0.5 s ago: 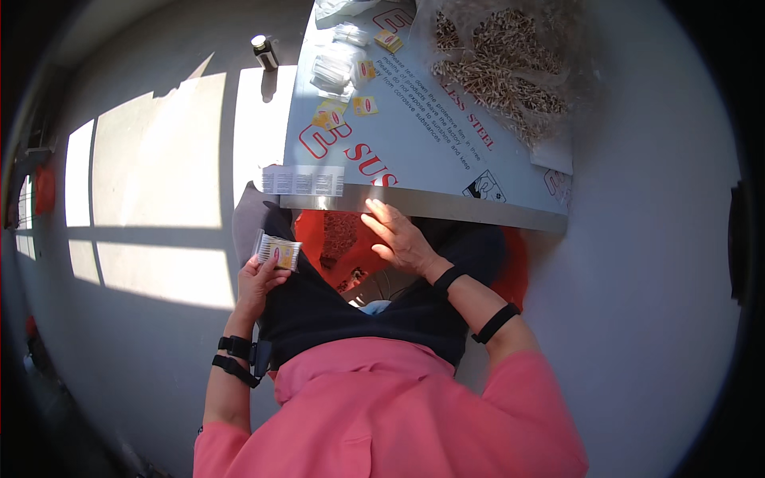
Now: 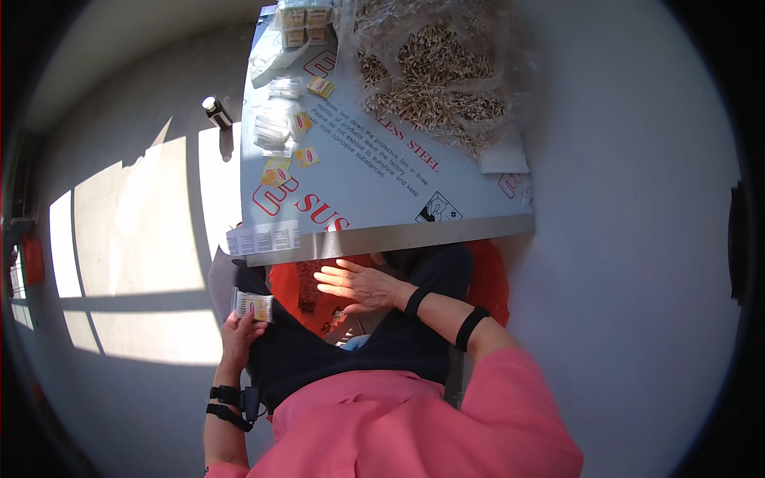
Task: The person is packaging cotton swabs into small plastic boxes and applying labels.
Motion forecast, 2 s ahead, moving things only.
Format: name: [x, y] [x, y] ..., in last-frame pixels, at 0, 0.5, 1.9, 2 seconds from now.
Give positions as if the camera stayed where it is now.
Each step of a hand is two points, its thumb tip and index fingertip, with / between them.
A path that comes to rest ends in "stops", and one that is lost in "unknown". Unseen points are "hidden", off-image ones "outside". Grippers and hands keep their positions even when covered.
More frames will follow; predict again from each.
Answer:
right hand: [346, 289]/[332, 256] [397, 185]/[426, 159] [351, 120]/[351, 115] [341, 115]/[339, 108]

